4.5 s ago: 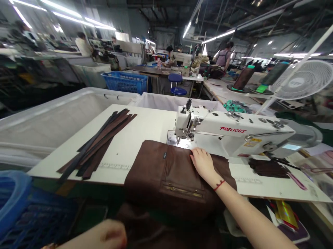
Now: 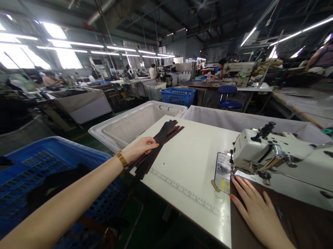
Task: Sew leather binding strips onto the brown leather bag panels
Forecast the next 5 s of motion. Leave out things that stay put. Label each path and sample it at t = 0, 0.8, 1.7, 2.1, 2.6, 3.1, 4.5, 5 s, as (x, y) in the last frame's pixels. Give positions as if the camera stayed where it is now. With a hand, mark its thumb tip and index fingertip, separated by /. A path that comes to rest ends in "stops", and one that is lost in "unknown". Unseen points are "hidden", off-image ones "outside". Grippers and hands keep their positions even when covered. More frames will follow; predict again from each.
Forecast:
brown leather bag panel with zipper: (284, 218) outside outside outside outside outside (308, 241) outside
brown leather binding strip: (155, 145) (186, 192) (208, 221) (208, 216) (234, 218) (234, 213) (233, 210) (234, 219)
left hand: (159, 145)/(155, 147) (194, 179)/(191, 180) (198, 212)/(213, 195) (200, 197)/(217, 199) (223, 196)/(238, 199) (224, 196)/(236, 196) (226, 193)/(236, 191) (226, 193)/(235, 190)
right hand: (234, 196)/(233, 180) (235, 196)/(233, 181) (238, 199)/(236, 183) (238, 201)/(237, 185) (240, 203)/(236, 187) (242, 204)/(236, 186) (241, 198)/(235, 180) (243, 197)/(236, 180)

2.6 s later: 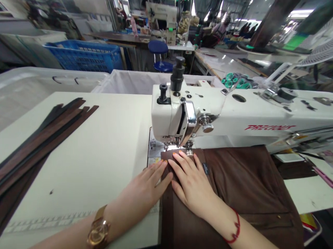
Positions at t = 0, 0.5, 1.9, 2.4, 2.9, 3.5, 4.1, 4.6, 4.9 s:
brown leather bag panel with zipper: (226, 197) (225, 191) (221, 185) (224, 191) (227, 246) outside outside (231, 240) (229, 225)
brown leather binding strip: (167, 204) (167, 196) (166, 193) (168, 202) outside outside outside outside (170, 237)
left hand: (155, 184)/(171, 175) (156, 183)/(170, 173) (159, 175)/(169, 166) (160, 174)/(169, 165) outside outside outside outside outside
right hand: (174, 179)/(169, 162) (175, 178)/(168, 161) (175, 171)/(167, 154) (176, 168)/(168, 154) (198, 227)/(190, 199) (201, 232)/(192, 203) (200, 228)/(191, 200) (200, 212)/(191, 188) (199, 208)/(190, 184)

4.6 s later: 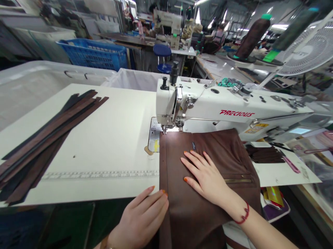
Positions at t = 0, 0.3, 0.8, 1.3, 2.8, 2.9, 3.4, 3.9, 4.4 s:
brown leather bag panel with zipper: (206, 187) (205, 178) (204, 169) (200, 160) (186, 148) (187, 147) (175, 153) (164, 180) (146, 178)
brown leather binding strip: (164, 190) (164, 180) (163, 171) (163, 158) (165, 144) (163, 145) (160, 150) (160, 154) (160, 159)
left hand: (161, 213)/(171, 204) (160, 204)/(169, 200) (159, 192)/(168, 191) (163, 173)/(170, 172) (164, 140)/(166, 139) (159, 147)/(165, 142) (134, 166)/(138, 171) (150, 165)/(157, 148) (151, 158)/(155, 157)
right hand: (187, 176)/(182, 160) (187, 174)/(181, 157) (186, 170)/(180, 154) (183, 155)/(179, 142) (179, 125)/(181, 129) (178, 128)/(180, 133) (175, 170)/(170, 159) unknown

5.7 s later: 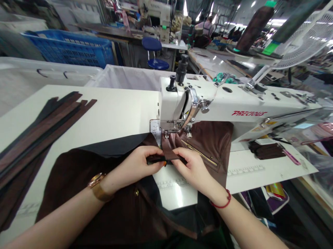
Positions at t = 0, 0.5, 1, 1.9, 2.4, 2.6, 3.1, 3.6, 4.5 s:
brown leather bag panel with zipper: (148, 183) (146, 184) (146, 184) (144, 178) (143, 182) (143, 182) (141, 179) (140, 178) (142, 175)
brown leather binding strip: (167, 151) (167, 152) (166, 153) (167, 170) (167, 171) (167, 166) (166, 152) (166, 153) (166, 164)
left hand: (162, 163)/(169, 158) (161, 162)/(168, 161) (163, 162)/(168, 164) (150, 196)/(167, 179) (155, 201)/(167, 181) (155, 201)/(166, 180) (153, 200)/(168, 178) (153, 199)/(167, 179) (150, 199)/(163, 182)
right hand: (173, 158)/(168, 158) (173, 160)/(168, 160) (169, 166)/(167, 160) (175, 194)/(170, 185) (175, 193)/(171, 180) (176, 182)/(169, 175) (169, 161)/(174, 166) (168, 161)/(176, 165) (171, 178)/(167, 176)

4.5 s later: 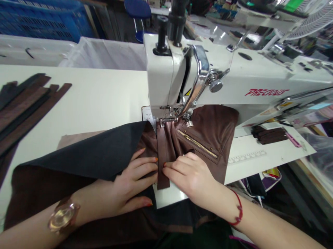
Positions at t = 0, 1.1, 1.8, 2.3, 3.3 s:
brown leather bag panel with zipper: (135, 173) (143, 177) (143, 163) (139, 159) (137, 151)
brown leather binding strip: (162, 158) (167, 162) (165, 150) (164, 139) (163, 135)
left hand: (147, 196)/(160, 177) (154, 197)/(168, 172) (151, 169)/(164, 150) (149, 151)/(162, 135) (151, 142)/(163, 127)
right hand: (169, 173)/(164, 171) (183, 179)/(173, 171) (179, 156)/(169, 150) (177, 141)/(167, 136) (175, 135)/(169, 132)

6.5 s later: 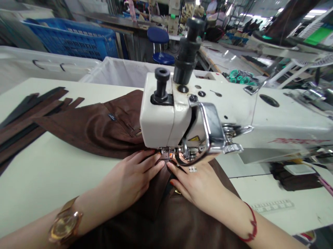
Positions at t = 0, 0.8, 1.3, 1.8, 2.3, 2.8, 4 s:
brown leather bag panel with zipper: (153, 180) (155, 182) (153, 186) (154, 187) (152, 188) (152, 188) (173, 214)
brown leather binding strip: (163, 169) (163, 170) (163, 169) (163, 168) (162, 167) (163, 166) (156, 212)
left hand: (149, 174)/(164, 161) (149, 174)/(162, 160) (152, 170)/(162, 159) (151, 167)/(162, 156) (151, 166)/(162, 156) (152, 167)/(162, 155) outside
right hand: (172, 176)/(169, 163) (174, 171)/(168, 163) (176, 166)/(170, 160) (177, 164)/(170, 161) (175, 164)/(170, 161) (177, 163)/(169, 158) (207, 173)/(212, 175)

